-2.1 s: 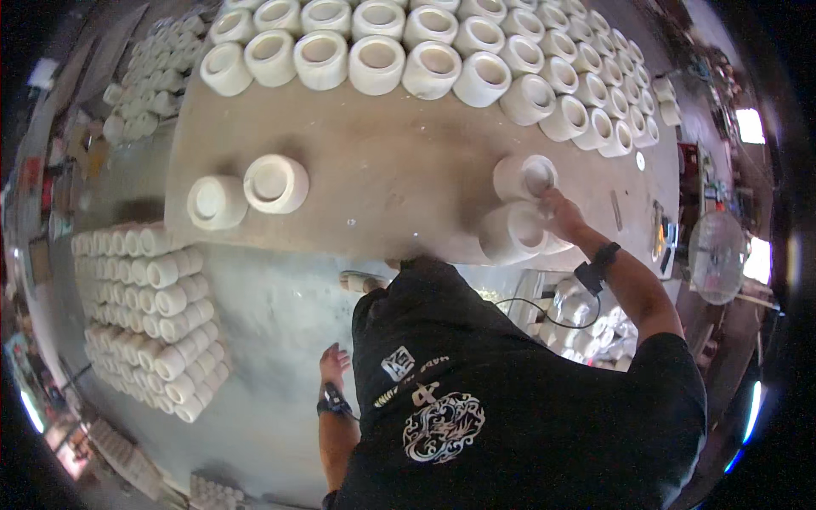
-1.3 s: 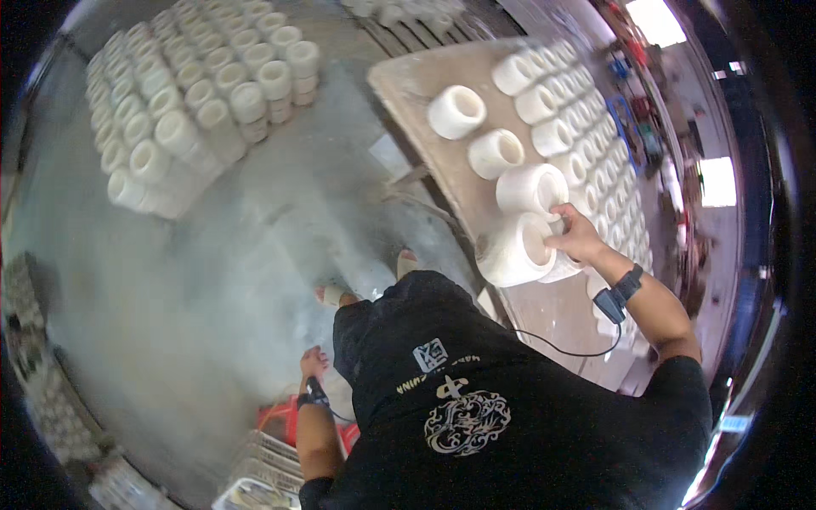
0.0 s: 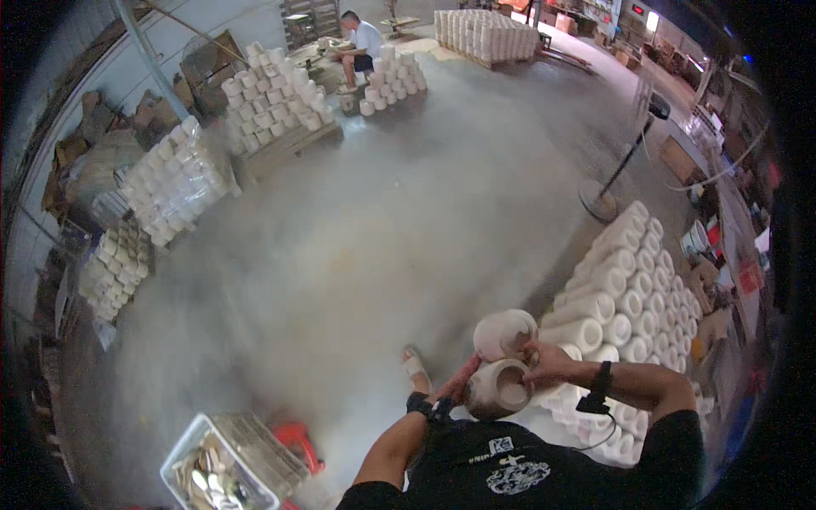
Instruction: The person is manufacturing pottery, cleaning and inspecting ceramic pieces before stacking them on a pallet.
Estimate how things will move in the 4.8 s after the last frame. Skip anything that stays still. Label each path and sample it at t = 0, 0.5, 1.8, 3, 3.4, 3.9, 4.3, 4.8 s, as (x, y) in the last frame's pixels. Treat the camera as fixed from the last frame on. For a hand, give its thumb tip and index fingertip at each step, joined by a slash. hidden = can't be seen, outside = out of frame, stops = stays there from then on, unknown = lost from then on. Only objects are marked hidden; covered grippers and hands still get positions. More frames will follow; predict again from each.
pair of white ceramic pots: (501, 362) (451, 245) (387, 95) (331, 64) (327, 64) (328, 63) (331, 65) (330, 73)
left hand: (480, 349)/(500, 354) (431, 240)/(448, 252) (375, 94)/(387, 101) (323, 64)/(331, 65) (321, 63)/(328, 65) (323, 65)/(329, 67) (325, 68)/(332, 70) (325, 76)/(330, 79)
right hand: (522, 380)/(526, 349) (472, 254)/(472, 230) (398, 92)/(398, 88) (337, 60)/(339, 59) (334, 59)/(334, 59) (333, 55)/(332, 57) (335, 57)/(333, 58) (335, 65)/(333, 66)

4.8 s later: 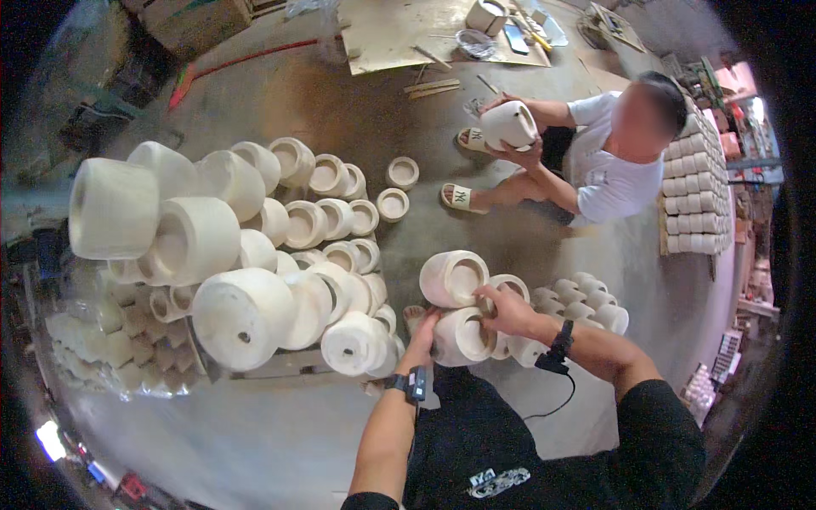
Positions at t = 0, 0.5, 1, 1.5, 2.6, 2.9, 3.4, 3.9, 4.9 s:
pair of white ceramic pots: (459, 307) (435, 278) (412, 253) (414, 256) (414, 256) (414, 256) hidden hidden hidden
left hand: (438, 311)/(445, 306) (418, 301)/(412, 300) (412, 440)/(408, 436) (402, 413)/(399, 409) (362, 470)/(359, 468) (378, 501)/(383, 500) outside/(385, 503) outside/(417, 509) outside
right hand: (487, 322)/(479, 294) (464, 289)/(449, 265) (421, 257)/(428, 249) (436, 300)/(437, 293) (477, 393)/(482, 389) (432, 404)/(434, 395) (311, 436)/(317, 432) (280, 467)/(276, 464) outside

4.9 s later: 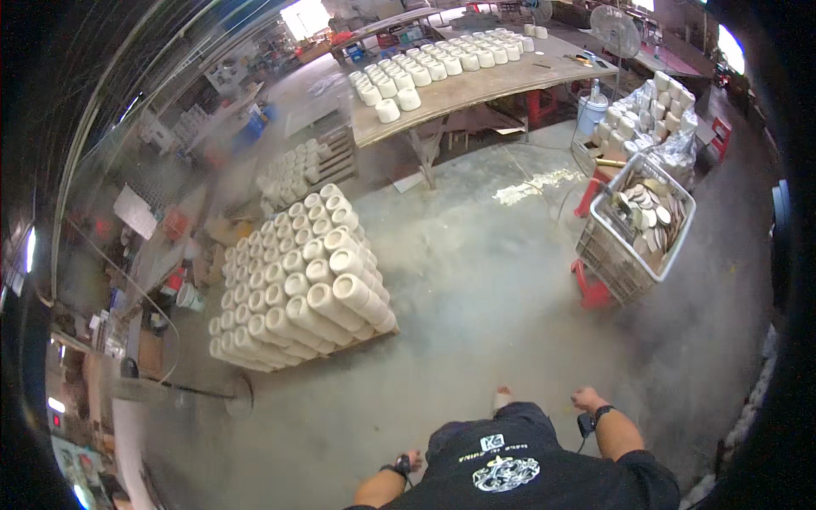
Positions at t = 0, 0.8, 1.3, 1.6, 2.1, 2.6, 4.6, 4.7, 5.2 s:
white ceramic pot: (437, 71) (437, 71) (437, 71) (437, 71) (437, 71) (436, 71) (422, 63) (424, 67) (423, 96)
left hand: (419, 449)/(423, 457) (419, 252)/(421, 256) (415, 172)/(415, 176) (403, 126)/(395, 122) (415, 106)/(404, 94) (411, 112)/(401, 105) (414, 65)/(415, 67) (415, 73)/(417, 75) (422, 105)/(409, 96)
right hand: (572, 399)/(574, 401) (562, 327)/(562, 333) (538, 204)/(539, 208) (507, 138)/(510, 141) (483, 111)/(486, 112) (442, 79)/(440, 73) (437, 55)/(431, 64) (436, 57)/(433, 66) (425, 103)/(422, 100)

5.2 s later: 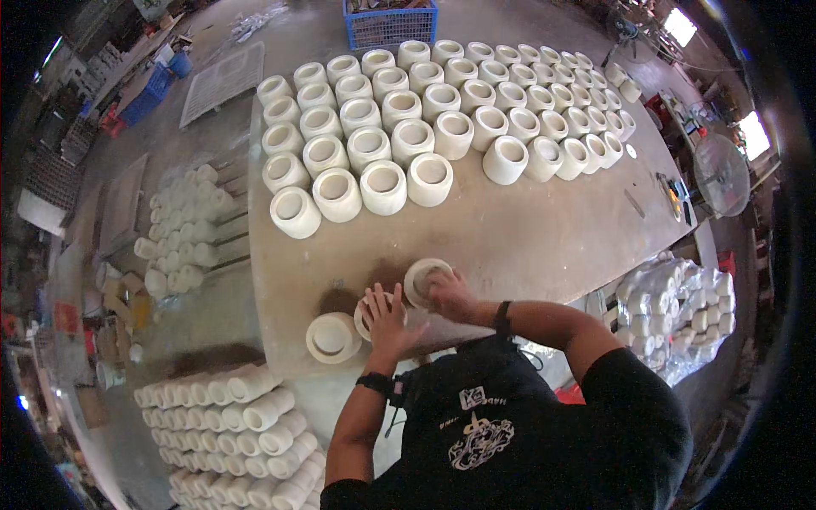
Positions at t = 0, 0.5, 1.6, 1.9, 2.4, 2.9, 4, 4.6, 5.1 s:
white ceramic pot: (428, 283) (429, 285) (510, 258) (517, 256) stops
white ceramic pot with blemished base: (430, 180) (430, 180) (406, 235) (425, 231) (447, 235) (457, 240) (468, 241) (473, 236) (469, 247)
left hand: (424, 324)/(398, 286) (418, 325)/(396, 292) (381, 226)/(412, 207) (391, 222)/(424, 201) (423, 224)/(455, 202) (440, 236)/(473, 211) (458, 234)/(479, 217) (485, 230)/(479, 216) (465, 233)/(478, 227)
right hand: (429, 307)/(423, 289) (433, 230)/(434, 207) (521, 282)/(516, 259) (524, 278)/(525, 265) (545, 303)/(558, 257) (534, 311)/(547, 270) (541, 302)/(553, 263) (547, 274)/(555, 240) (544, 286)/(544, 260)

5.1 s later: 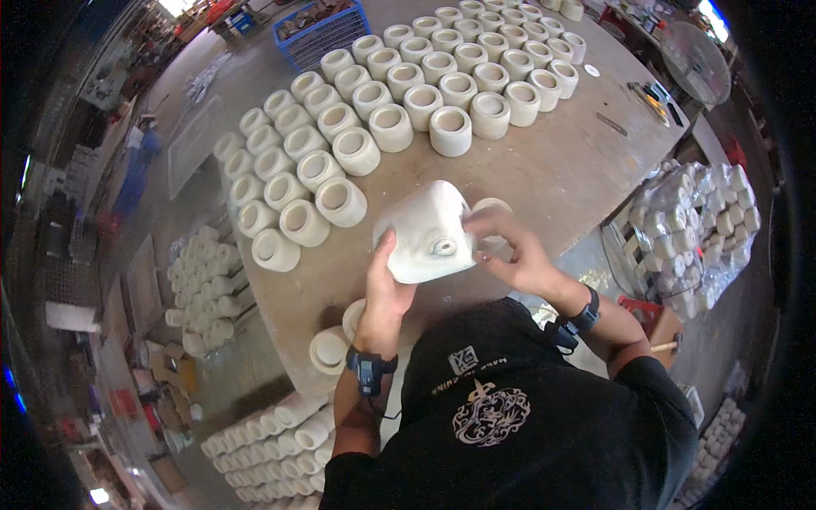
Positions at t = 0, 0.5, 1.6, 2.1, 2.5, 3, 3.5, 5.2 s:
white ceramic pot with blemished base: (426, 233) (412, 258) (527, 295) (556, 300) (610, 286) (647, 241) (650, 228) (649, 223)
red air blow gun: hidden hidden (699, 253) (699, 253) (699, 253) (699, 253) (699, 253) (719, 219)
left hand: (386, 232)/(409, 217) (352, 267)/(389, 239) (489, 268)/(523, 267) (550, 279)/(555, 282) (610, 259)/(608, 271) (645, 211)/(645, 229) (652, 206)/(646, 218) (644, 212)/(641, 213)
right hand: (483, 259)/(471, 232) (456, 295)/(449, 217) (533, 337)/(570, 277) (604, 340)/(605, 320) (636, 337)/(630, 343) (657, 315)/(653, 321) (687, 290)/(683, 293) (736, 212)/(735, 215)

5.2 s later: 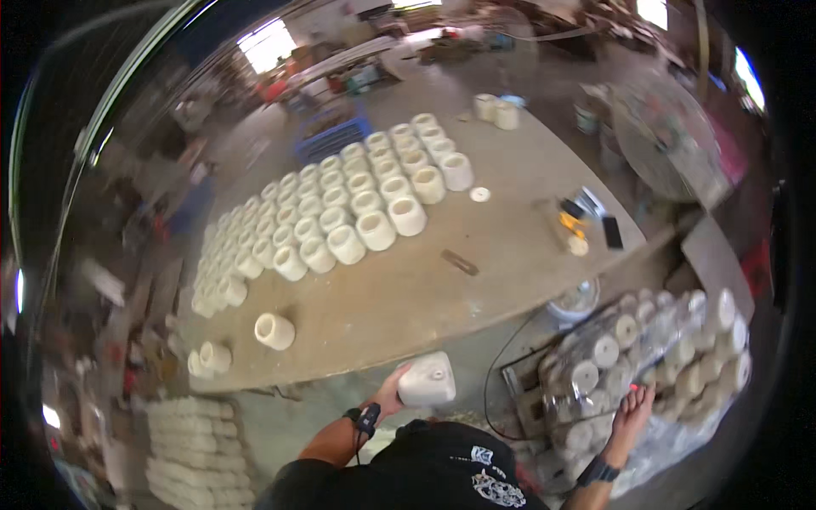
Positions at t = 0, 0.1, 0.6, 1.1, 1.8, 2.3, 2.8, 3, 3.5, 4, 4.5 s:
white ceramic pot with blemished base: (426, 380) (414, 375) (357, 364) (310, 390) (305, 393) (303, 401) (303, 408) (306, 409) (328, 410) (336, 415) (314, 436)
red air blow gun: (635, 389) (670, 349) (530, 219) (404, 234) (328, 337) (299, 365) (315, 340) (378, 264) (508, 220) (492, 233) (492, 233)
left hand: (408, 365)/(423, 366) (392, 364)/(411, 362) (328, 362)/(351, 355) (288, 407)/(301, 385) (281, 417)/(294, 390) (284, 424)/(295, 397) (287, 429)/(295, 402) (291, 431)/(299, 404) (303, 423)/(319, 406) (314, 418)/(326, 416) (298, 436)/(308, 447)
right hand: (655, 386)/(647, 393) (650, 386)/(641, 387) (514, 255)/(505, 261) (407, 269)/(404, 264) (339, 340)/(337, 343) (305, 366)/(319, 356) (323, 339)/(338, 342) (388, 261)/(394, 271) (507, 223)/(508, 223) (498, 264)/(502, 256) (342, 331)/(334, 310)

